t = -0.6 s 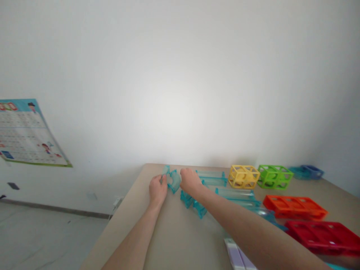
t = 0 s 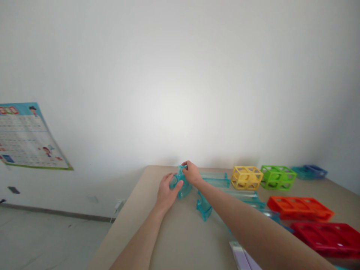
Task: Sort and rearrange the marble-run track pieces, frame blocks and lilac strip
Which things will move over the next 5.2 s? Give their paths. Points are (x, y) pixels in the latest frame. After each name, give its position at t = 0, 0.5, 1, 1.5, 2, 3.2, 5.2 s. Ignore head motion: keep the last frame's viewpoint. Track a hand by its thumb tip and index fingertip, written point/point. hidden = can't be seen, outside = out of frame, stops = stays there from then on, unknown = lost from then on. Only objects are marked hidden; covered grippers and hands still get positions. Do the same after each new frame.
curved clear teal track piece: (177, 182) (178, 188) (177, 190) (178, 190) (180, 191) (166, 174) (175, 176)
curved clear teal track piece: (185, 184) (184, 183) (182, 182) (182, 179) (184, 179) (178, 182) (185, 175)
left hand: (178, 179)/(176, 174) (178, 183)/(177, 178) (176, 184)/(176, 186) (173, 179)/(173, 183) (179, 182)/(177, 175) (170, 178)/(170, 175) (179, 189)/(177, 171)
right hand: (179, 167)/(181, 164) (179, 166)/(180, 163) (178, 165)/(181, 162) (179, 164)/(182, 157) (179, 172)/(182, 171) (176, 171)/(179, 168) unknown

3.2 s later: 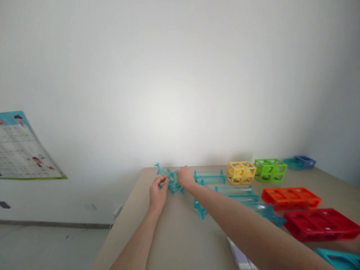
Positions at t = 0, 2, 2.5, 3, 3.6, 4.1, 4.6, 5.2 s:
curved clear teal track piece: (163, 175) (172, 176) (168, 173) (170, 174) (170, 174) (170, 174) hidden hidden
curved clear teal track piece: (175, 182) (182, 175) (182, 175) hidden hidden hidden hidden hidden
curved clear teal track piece: (201, 207) (201, 207) (206, 204) (185, 171) (185, 174) (187, 177) (187, 178) hidden
straight clear teal track piece: (210, 178) hidden (200, 176) (200, 176) (200, 176) (200, 176) (200, 176) hidden
straight clear teal track piece: (234, 192) (234, 192) (234, 192) (234, 192) (234, 192) (234, 192) (227, 201) (202, 176)
wavy clear teal track pieces: (262, 210) (262, 210) (262, 210) (262, 210) (262, 210) (262, 210) (246, 214) (200, 177)
left hand: (167, 179)/(167, 176) (177, 189)/(173, 171) (165, 175)/(162, 168) (187, 179)/(182, 168) (184, 179)/(184, 167) (187, 183)/(186, 169) (184, 181)/(182, 169) (177, 177)/(175, 166)

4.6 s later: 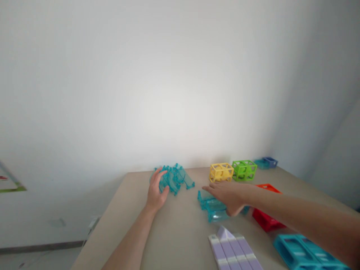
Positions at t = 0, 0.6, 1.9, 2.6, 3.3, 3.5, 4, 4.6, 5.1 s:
straight clear teal track piece: (208, 201) (186, 178) (183, 175) (189, 202) (192, 200) (194, 191) (198, 194) (183, 183) (200, 192)
wavy clear teal track pieces: (224, 211) (183, 179) (175, 178) (175, 176) (179, 176) stops
left hand: (168, 184)/(167, 172) (161, 180)/(159, 170) (165, 177)/(163, 170) (163, 177)/(164, 171) (168, 178)/(167, 169) (164, 177)/(165, 171) (171, 180)/(173, 178) (170, 181)/(165, 168) (169, 181)/(167, 170)
right hand: (230, 216)/(203, 191) (181, 178)/(182, 174) (175, 162)/(177, 161) (179, 173)/(184, 164) (191, 203)/(189, 180) (191, 186)/(190, 174) (192, 196)/(187, 194) (174, 166)/(179, 166) (205, 236)/(196, 208)

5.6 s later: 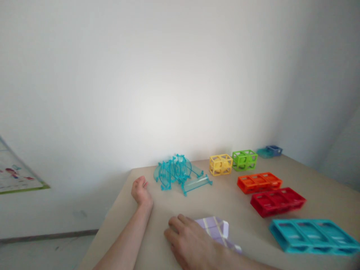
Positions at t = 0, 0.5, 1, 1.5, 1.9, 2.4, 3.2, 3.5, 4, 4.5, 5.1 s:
lilac and white folding strip: (214, 232) (218, 241) (205, 223) (199, 230) (192, 197) (188, 196) (199, 235) (198, 232) stops
left hand: (141, 178)/(144, 176) outside/(225, 230) (188, 211)/(192, 200) (189, 207)/(190, 205) (188, 201)/(187, 190) (184, 199)/(184, 190) (190, 207)/(191, 201) (189, 209)/(190, 206) stops
right hand: (172, 247)/(169, 241) (203, 189)/(202, 195) (200, 203)/(199, 197) (193, 206)/(193, 206) (194, 190)/(196, 181) (191, 196)/(189, 195) (193, 198)/(190, 201) (196, 201)/(191, 202) (222, 202)/(215, 190) (280, 219)/(276, 191) (284, 223)/(269, 205)

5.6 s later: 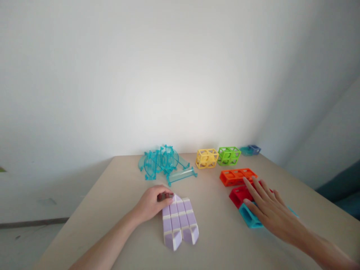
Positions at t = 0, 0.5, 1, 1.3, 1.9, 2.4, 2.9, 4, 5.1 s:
lilac and white folding strip: (179, 221) (175, 220) (168, 227) (167, 230) (175, 189) (171, 189) (158, 177) (158, 180) (161, 183)
left hand: (172, 199)/(174, 196) (173, 197)/(173, 194) (171, 194)/(176, 195) (173, 193)/(168, 200) (176, 193)/(178, 189) (178, 199)/(178, 193) (164, 180)/(161, 176) (166, 184)/(162, 181) (169, 191)/(165, 186)
right hand: (248, 205)/(240, 190) (181, 214)/(189, 211) (176, 202)/(178, 200) (179, 208)/(174, 195) (183, 184)/(182, 186) (180, 186)/(179, 198) (185, 184)/(186, 178) (177, 198)/(175, 210) (174, 199)/(172, 213)

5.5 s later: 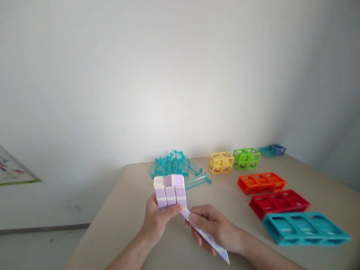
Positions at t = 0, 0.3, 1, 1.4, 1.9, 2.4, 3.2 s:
lilac and white folding strip: (172, 194) (178, 196) (179, 202) (181, 211) (186, 234) (187, 234) (208, 228)
left hand: (180, 206)/(177, 200) (185, 205)/(180, 199) (184, 207)/(185, 206) (181, 195)/(176, 185) (188, 203)/(191, 201) (185, 212)/(189, 219) (179, 213)/(189, 198)
right hand: (190, 214)/(187, 228) (189, 215)/(189, 229) (194, 222)/(185, 236) (190, 208)/(187, 230) (188, 211)/(189, 232) (197, 222)/(200, 244) (197, 208)/(197, 231)

